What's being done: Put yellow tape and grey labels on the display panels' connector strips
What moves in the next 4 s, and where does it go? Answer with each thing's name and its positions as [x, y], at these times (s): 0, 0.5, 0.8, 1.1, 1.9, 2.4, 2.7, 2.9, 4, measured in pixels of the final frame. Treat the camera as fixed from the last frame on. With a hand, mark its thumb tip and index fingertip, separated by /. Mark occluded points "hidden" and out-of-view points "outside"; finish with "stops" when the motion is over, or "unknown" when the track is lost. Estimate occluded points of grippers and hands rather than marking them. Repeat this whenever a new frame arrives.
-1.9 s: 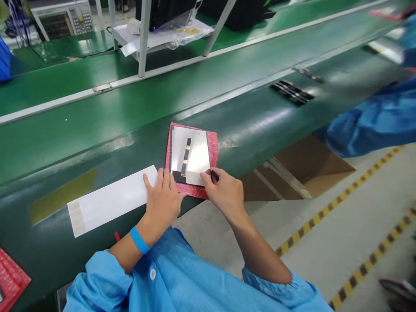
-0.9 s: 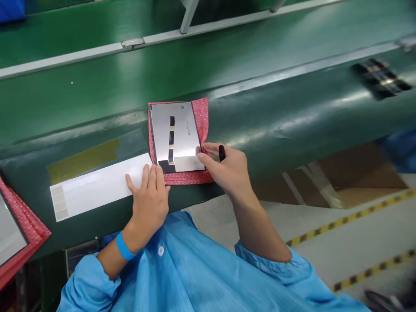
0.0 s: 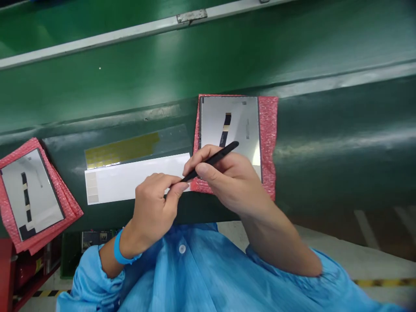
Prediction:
black tweezers: [207, 164] [178, 119] [179, 119] [179, 119] [177, 119] [258, 120] [274, 142] [273, 141] [286, 139]
small yellow tape piece: hidden [155, 137] [155, 137] [155, 137] [156, 140] [216, 146] [232, 160] [233, 159] [240, 159]
left hand: [183, 181]/[186, 186] [153, 151]/[150, 139] [154, 151]/[151, 139] [154, 151]/[151, 139] [154, 152]/[152, 137] [157, 148]/[156, 138] [213, 183]/[218, 168] [214, 182]/[217, 164] [217, 182]/[221, 162]
right hand: [191, 163]/[189, 168] [162, 120]/[172, 121] [165, 122]/[174, 121] [163, 122]/[173, 122] [160, 121]/[172, 123] [236, 119]/[245, 125] [256, 138]/[266, 143] [254, 136]/[266, 142] [262, 134]/[272, 145]

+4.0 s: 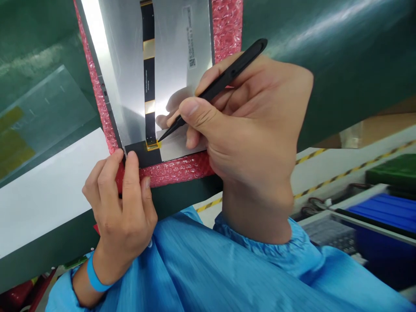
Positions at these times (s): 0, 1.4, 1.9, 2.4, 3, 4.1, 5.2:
black tweezers: [212, 91] [218, 89] [234, 85] [231, 91] [203, 118] outside outside
small yellow tape piece: [153, 146] [155, 144] [153, 146] [151, 157] stops
left hand: [142, 181]/[135, 155] [164, 182]/[158, 148] [160, 180]/[144, 146] [160, 177]/[161, 143] [17, 246]/outside [31, 251]/[9, 240] [26, 252]/[14, 242]
right hand: [163, 96]/[194, 106] [163, 98]/[197, 103] [184, 89]/[216, 99] [191, 90]/[215, 99] [174, 113]/[197, 116] outside outside

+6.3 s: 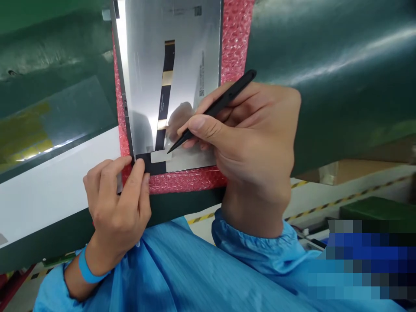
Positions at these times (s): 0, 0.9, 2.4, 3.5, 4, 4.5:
black tweezers: [212, 112] [209, 113] [214, 112] [226, 105] [215, 110] [204, 115]
grey rectangular label: [161, 156] [161, 155] [164, 154] [169, 147] [164, 155] [164, 159]
right hand: [175, 116]/[192, 123] [173, 119]/[188, 124] [176, 119]/[193, 122] [191, 103]/[208, 115] [185, 116]/[194, 121] [176, 121]/[185, 134]

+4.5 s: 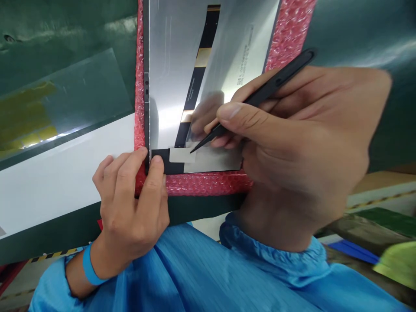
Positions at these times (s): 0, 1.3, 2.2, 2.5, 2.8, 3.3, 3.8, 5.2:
display panel on pink bubble wrap: [207, 68] [207, 68] [207, 68] [207, 68] [207, 68] [207, 68] [207, 68] [169, 107]
black tweezers: [252, 101] [252, 96] [254, 94] [254, 93] [254, 94] [250, 95] [266, 92] [205, 116]
left hand: [153, 178]/[161, 161] [154, 176]/[171, 158] [148, 176]/[169, 158] [147, 176]/[169, 158] [148, 177]/[169, 158] [159, 175]/[175, 148] [176, 179]/[178, 148] [151, 133]/[114, 113]
right hand: [207, 110]/[219, 126] [204, 108]/[217, 114] [205, 107]/[219, 109] [207, 105]/[228, 109] [205, 106]/[221, 109] [206, 107]/[222, 110] [222, 102]/[240, 100] [191, 106]/[202, 112]

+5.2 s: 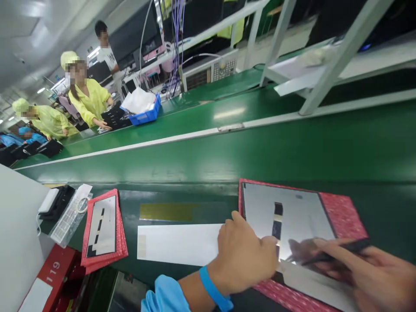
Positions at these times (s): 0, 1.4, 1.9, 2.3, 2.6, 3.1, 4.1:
display panel on pink bubble wrap: [298, 238] hidden hidden outside stops
black tweezers: [332, 253] hidden [237, 242] [265, 207] [259, 186] [263, 184] [258, 183]
left hand: [276, 241]/[244, 221] [99, 224]/[97, 225] [179, 229]/[174, 213] [192, 214]/[192, 203] [218, 208]/[221, 202] [229, 208]/[231, 199] [230, 209]/[232, 200]

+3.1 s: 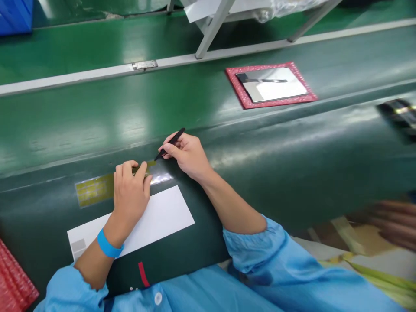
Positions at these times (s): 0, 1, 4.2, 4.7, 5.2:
black tweezers: [170, 144] [166, 143] [322, 154] [402, 153] [349, 170]
small yellow tape piece: [151, 163] [151, 164] [268, 153] [288, 159] [305, 163]
display panel on pink bubble wrap: hidden hidden [389, 148] [317, 141] [302, 145]
right hand: [159, 146]/[164, 146] [155, 146]/[160, 146] [341, 137]/[316, 137] outside/[405, 137] [364, 158]/[343, 160]

